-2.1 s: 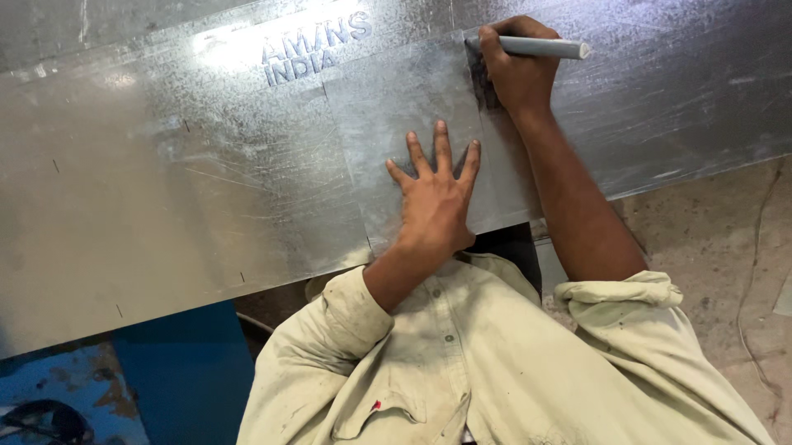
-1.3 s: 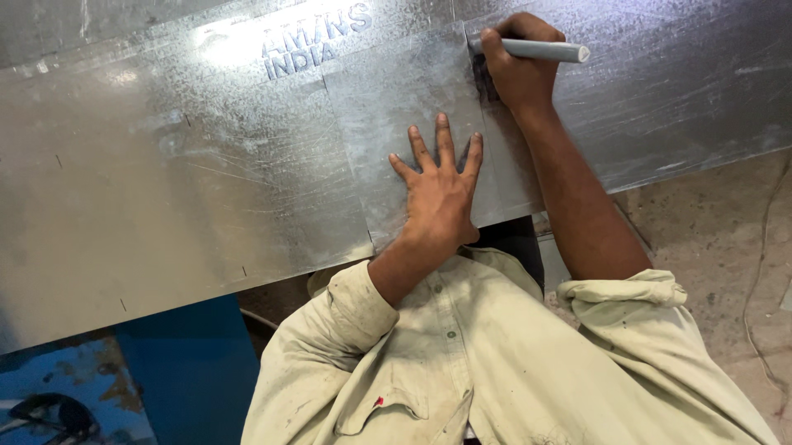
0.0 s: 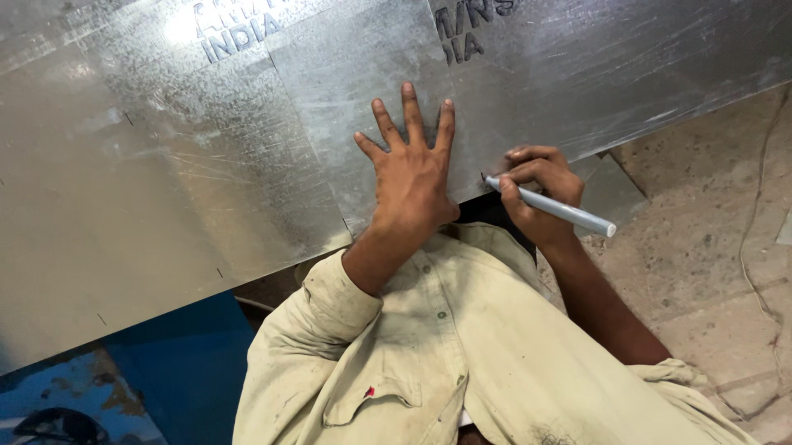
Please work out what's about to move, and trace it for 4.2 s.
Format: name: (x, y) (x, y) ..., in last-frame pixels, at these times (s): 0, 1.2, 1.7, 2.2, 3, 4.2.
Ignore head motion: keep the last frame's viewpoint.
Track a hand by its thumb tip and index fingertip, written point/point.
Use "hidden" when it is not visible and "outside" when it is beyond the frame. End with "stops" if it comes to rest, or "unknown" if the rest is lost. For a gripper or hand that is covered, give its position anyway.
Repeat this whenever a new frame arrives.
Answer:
grey marker pen: (552, 206) hidden hidden (555, 217) (541, 196) (485, 208)
small rectangular metal template: (376, 117) (376, 117) (376, 117) (376, 117) (248, 178) (392, 129)
long galvanized metal strip with tick marks: (365, 125) (318, 171) (255, 191) (213, 217) (219, 231) (219, 231)
left hand: (451, 215)/(445, 101) (288, 263)/(288, 241) (223, 274)/(220, 254) (210, 295)/(208, 275) (238, 235)/(183, 215) (374, 250)/(331, 183)

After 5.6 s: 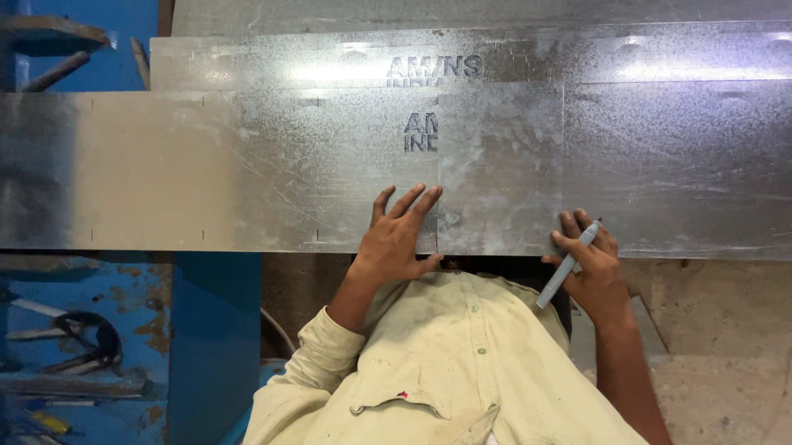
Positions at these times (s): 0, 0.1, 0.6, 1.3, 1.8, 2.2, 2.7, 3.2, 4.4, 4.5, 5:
grey marker pen: (569, 263) (567, 263) (566, 267) (630, 257) (624, 296) (640, 288) (636, 246) (551, 263) (553, 274) (552, 276) (564, 282)
small rectangular metal template: (500, 169) (498, 169) (499, 177) (500, 230) (500, 230) (500, 230) (500, 230) (488, 169) (478, 169) (477, 173) (488, 176)
left hand: (439, 257)/(435, 189) (439, 257)/(435, 189) (437, 259)/(433, 193) (388, 235)/(360, 185) (341, 238)/(319, 198) (345, 232)/(321, 190) (357, 219)/(336, 177) (427, 256)/(420, 209) (415, 256)/(410, 205) (415, 257)/(409, 205) (423, 268)/(407, 205)
right hand: (545, 257)/(556, 234) (544, 258)/(555, 236) (544, 261)/(555, 238) (594, 255)/(618, 227) (592, 283)/(620, 257) (607, 270)/(635, 248) (606, 239)/(631, 214) (520, 271)/(537, 232) (533, 257)/(539, 249) (533, 258)/(539, 249) (540, 271)/(551, 253)

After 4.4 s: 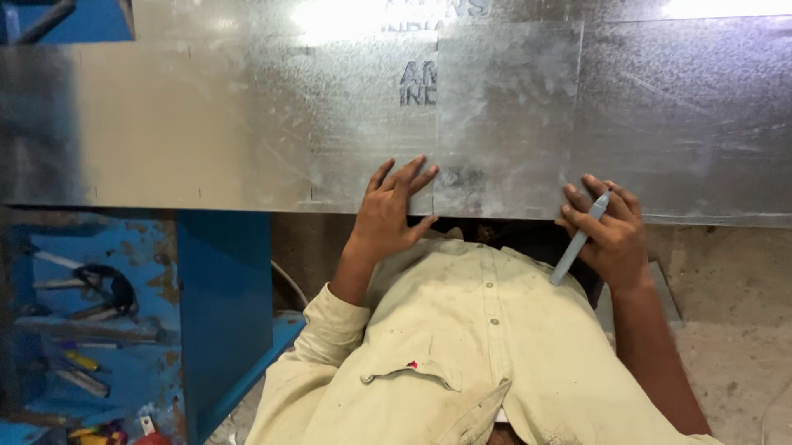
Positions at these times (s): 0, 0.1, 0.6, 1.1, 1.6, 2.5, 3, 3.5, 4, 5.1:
grey marker pen: (580, 237) (580, 239) (593, 245) (657, 76) (648, 68) (650, 73) (652, 235) (638, 251) (635, 248) (685, 249)
small rectangular metal template: (506, 121) (505, 125) (512, 130) (512, 136) (511, 122) stops
left hand: (434, 218)/(429, 163) (434, 219)/(428, 164) (442, 230)/(427, 163) (519, 228)/(557, 152) (518, 225)/(552, 153) (522, 229)/(557, 151) (525, 232)/(557, 152) (524, 232)/(555, 152) (523, 229)/(552, 150) (384, 196)/(395, 172)
right hand: (560, 220)/(567, 211) (559, 221)/(566, 211) (567, 234)/(581, 215) (621, 48)/(619, 44) (613, 44)/(612, 51) (620, 45)/(617, 55) (616, 198)/(621, 198) (604, 216)/(607, 217) (601, 215)/(605, 220) (658, 183)/(664, 171)

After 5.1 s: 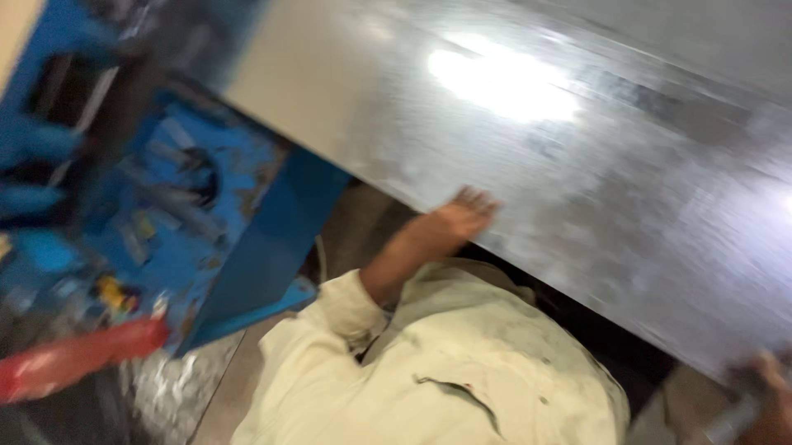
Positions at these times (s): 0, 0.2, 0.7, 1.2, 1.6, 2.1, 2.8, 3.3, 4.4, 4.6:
grey marker pen: (735, 418) (715, 335) (651, 334) (665, 340) (664, 330) (669, 339) (676, 351) (679, 352) outside outside
small rectangular metal template: (625, 204) (625, 204) (512, 152) (632, 228) (636, 220) (646, 210) (647, 213) (649, 211) (663, 199) (648, 205)
long galvanized metal strip with tick marks: (520, 161) (536, 163) (564, 169) stops
left hand: (472, 220)/(494, 206) (426, 199)/(449, 183) (504, 145)/(473, 109) (548, 240)/(551, 181) (533, 272)/(564, 212) (540, 263)/(565, 210) (536, 262)/(565, 211) (536, 260)/(567, 210) (564, 279)/(592, 196) (611, 313)/(668, 235)
right hand: (736, 343)/(748, 334) (702, 332)/(693, 317) (608, 306)/(637, 296) (608, 327)/(660, 298) (609, 312)/(665, 290) (627, 311)/(668, 300) (643, 318)/(674, 311) (643, 317)/(674, 308) outside outside

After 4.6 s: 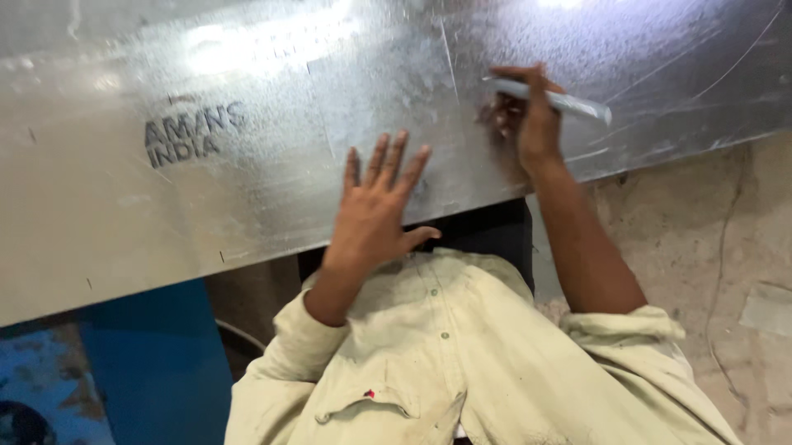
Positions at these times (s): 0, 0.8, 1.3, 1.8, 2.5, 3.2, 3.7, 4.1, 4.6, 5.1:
grey marker pen: (553, 99) (515, 222) (514, 223) (510, 223) (504, 225) (525, 36) (509, 41) (505, 48) (502, 53) (493, 56)
small rectangular metal template: (394, 133) (404, 127) (397, 127) (394, 126) (396, 127) (418, 140) (399, 127) stops
left hand: (439, 235)/(420, 148) (363, 254)/(340, 191) (359, 234)/(348, 190) (354, 233)/(344, 189) (351, 237)/(339, 191) (439, 233)/(444, 152) (433, 225)/(440, 153) stops
right hand: (533, 70)/(499, 66) (476, 221)/(486, 189) (482, 212)/(486, 200) (477, 203)/(482, 205) (470, 209)/(476, 203) (490, 12)/(491, 22) (478, 22)/(485, 42) (475, 30)/(482, 48) (477, 36)/(476, 31) (468, 44)/(466, 40)

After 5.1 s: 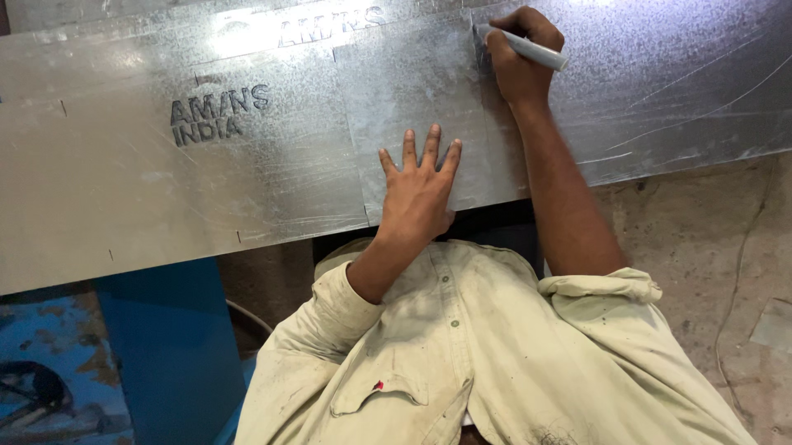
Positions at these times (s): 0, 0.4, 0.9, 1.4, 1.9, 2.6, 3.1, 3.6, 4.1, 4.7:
grey marker pen: (522, 46) (521, 44) (528, 43) (565, 85) (563, 225) (557, 219) (559, 212) (625, 195) (624, 190) (558, 213)
small rectangular metal template: (416, 117) (416, 117) (416, 117) (416, 117) (416, 117) (416, 117) (416, 117) (375, 136) (318, 130) (332, 149)
long galvanized metal strip with tick marks: (334, 133) (334, 133) (334, 133) (334, 133) (334, 133) (334, 133) (334, 133) (297, 154) (267, 137) (414, 134)
left hand: (444, 215)/(455, 142) (439, 214)/(457, 140) (438, 212)/(456, 140) (442, 213)/(457, 141) (453, 217)/(462, 137) (448, 216)/(460, 138) (444, 213)/(460, 136) (339, 234)/(351, 179) (243, 248)/(244, 213) (327, 154)/(272, 136)
right hand: (497, 32)/(495, 27) (494, 26)/(495, 26) (501, 25)/(498, 26) (531, 58)/(529, 49) (527, 198)/(531, 197) (522, 192)/(526, 188) (521, 188)/(526, 183) (557, 136)/(563, 113) (618, 157)/(617, 151) (520, 215)/(542, 184)

